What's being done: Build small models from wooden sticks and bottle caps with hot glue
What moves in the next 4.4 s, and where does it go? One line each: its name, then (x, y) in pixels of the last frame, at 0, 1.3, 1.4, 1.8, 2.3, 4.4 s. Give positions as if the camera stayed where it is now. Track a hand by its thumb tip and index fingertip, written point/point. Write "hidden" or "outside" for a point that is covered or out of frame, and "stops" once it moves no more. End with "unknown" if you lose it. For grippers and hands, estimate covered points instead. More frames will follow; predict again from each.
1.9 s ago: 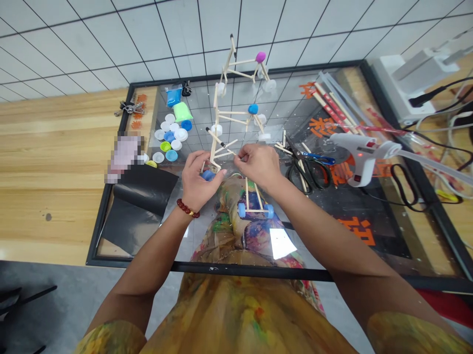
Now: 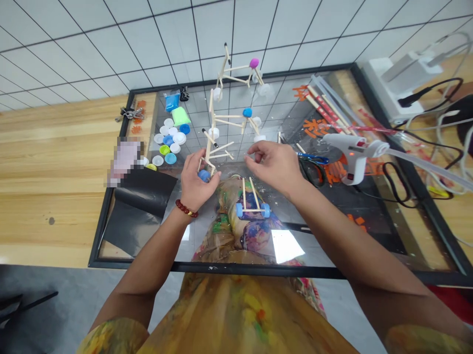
right hand: (248, 159)/(248, 155) (245, 165)/(244, 160) (239, 163)/(239, 159) (234, 159)/(235, 161) (234, 159)/(234, 160) unknown

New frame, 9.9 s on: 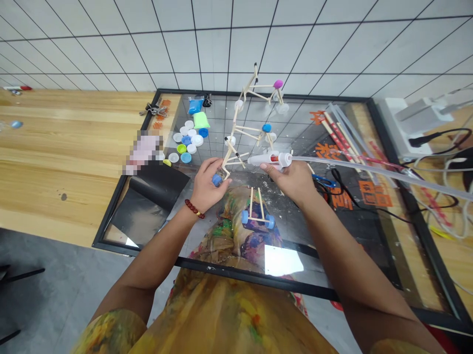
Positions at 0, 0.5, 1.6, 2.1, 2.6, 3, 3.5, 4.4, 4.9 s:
white hot glue gun: (271, 160) (272, 161) (280, 163) (356, 173) (375, 175) (376, 178) stops
right hand: (261, 165)/(265, 163) (261, 166)/(266, 165) (268, 168)/(269, 171) (333, 173)/(328, 183) (354, 174)/(351, 175) (343, 183)/(363, 187) unknown

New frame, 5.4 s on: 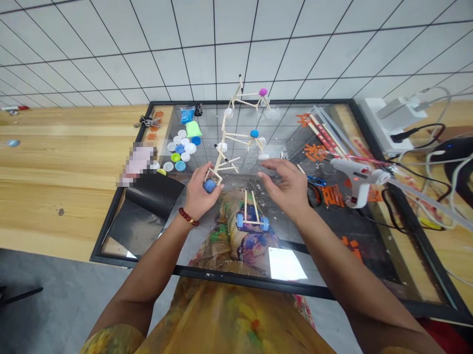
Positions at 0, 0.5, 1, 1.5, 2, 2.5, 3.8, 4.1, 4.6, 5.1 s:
left hand: (219, 184)/(213, 163) (220, 185)/(213, 163) (220, 185)/(214, 163) (219, 185)/(212, 163) (219, 188)/(212, 163) (219, 189)/(212, 163) (218, 189)/(214, 165) (220, 190)/(214, 163) (220, 188)/(205, 159) (237, 289)/(236, 288)
right hand: (260, 172)/(259, 167) (243, 176)/(245, 174) (239, 172)/(240, 175) (238, 172)/(238, 175) (238, 178)/(239, 181) (237, 181)/(241, 183) (242, 182)/(245, 180) (261, 190)/(265, 190) (271, 192)/(273, 193) (311, 234)/(319, 242)

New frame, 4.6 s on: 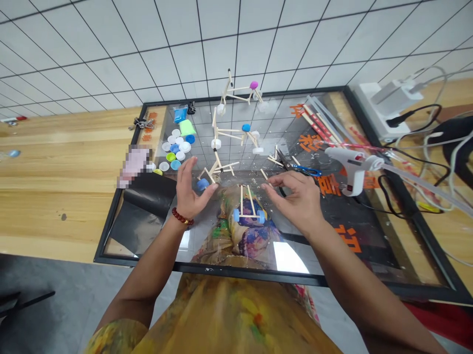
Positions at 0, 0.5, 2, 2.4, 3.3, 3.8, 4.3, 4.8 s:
left hand: (215, 184)/(198, 158) (232, 281)/(232, 280) (341, 340)/(353, 334) (174, 172)/(166, 162) (199, 178)/(183, 160) stops
right hand: (266, 186)/(268, 187) (307, 225)/(314, 232) (374, 347)/(336, 291) (292, 183)/(273, 186) (267, 195)/(258, 197) stops

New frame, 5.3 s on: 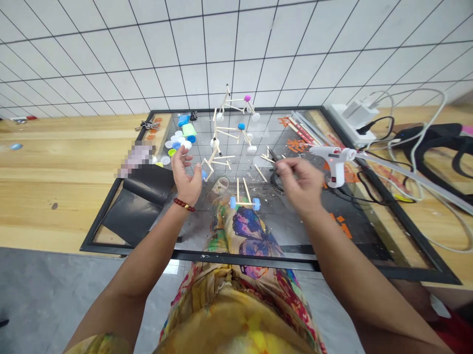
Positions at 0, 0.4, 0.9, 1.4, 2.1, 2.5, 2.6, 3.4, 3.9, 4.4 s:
short wooden stick piece: hidden hidden hidden (268, 143) (245, 134) (250, 131) (264, 132) (255, 142) (248, 149) (268, 188)
left hand: (198, 165)/(185, 145) (198, 165)/(184, 144) (196, 165)/(184, 146) (198, 165)/(186, 147) (198, 165)/(187, 147) (198, 166)/(187, 147) (198, 165)/(187, 147) (195, 164)/(183, 146) (194, 164)/(183, 146) (265, 196)/(268, 194)
right hand: (282, 164)/(277, 167) (295, 157)/(291, 157) (266, 148)/(277, 144) (266, 139)/(270, 139) (244, 134)/(246, 134) (250, 130)/(254, 130) (258, 134)/(264, 134) (284, 155)/(287, 151) (251, 143)/(254, 145) (268, 187)/(268, 186)

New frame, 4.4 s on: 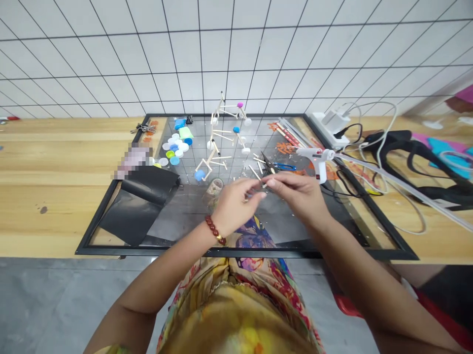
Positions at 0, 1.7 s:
short wooden stick piece: (264, 184) (257, 206)
left hand: (261, 192)/(263, 190) (255, 202)/(252, 205)
right hand: (264, 182)/(263, 182) (341, 234)/(346, 218)

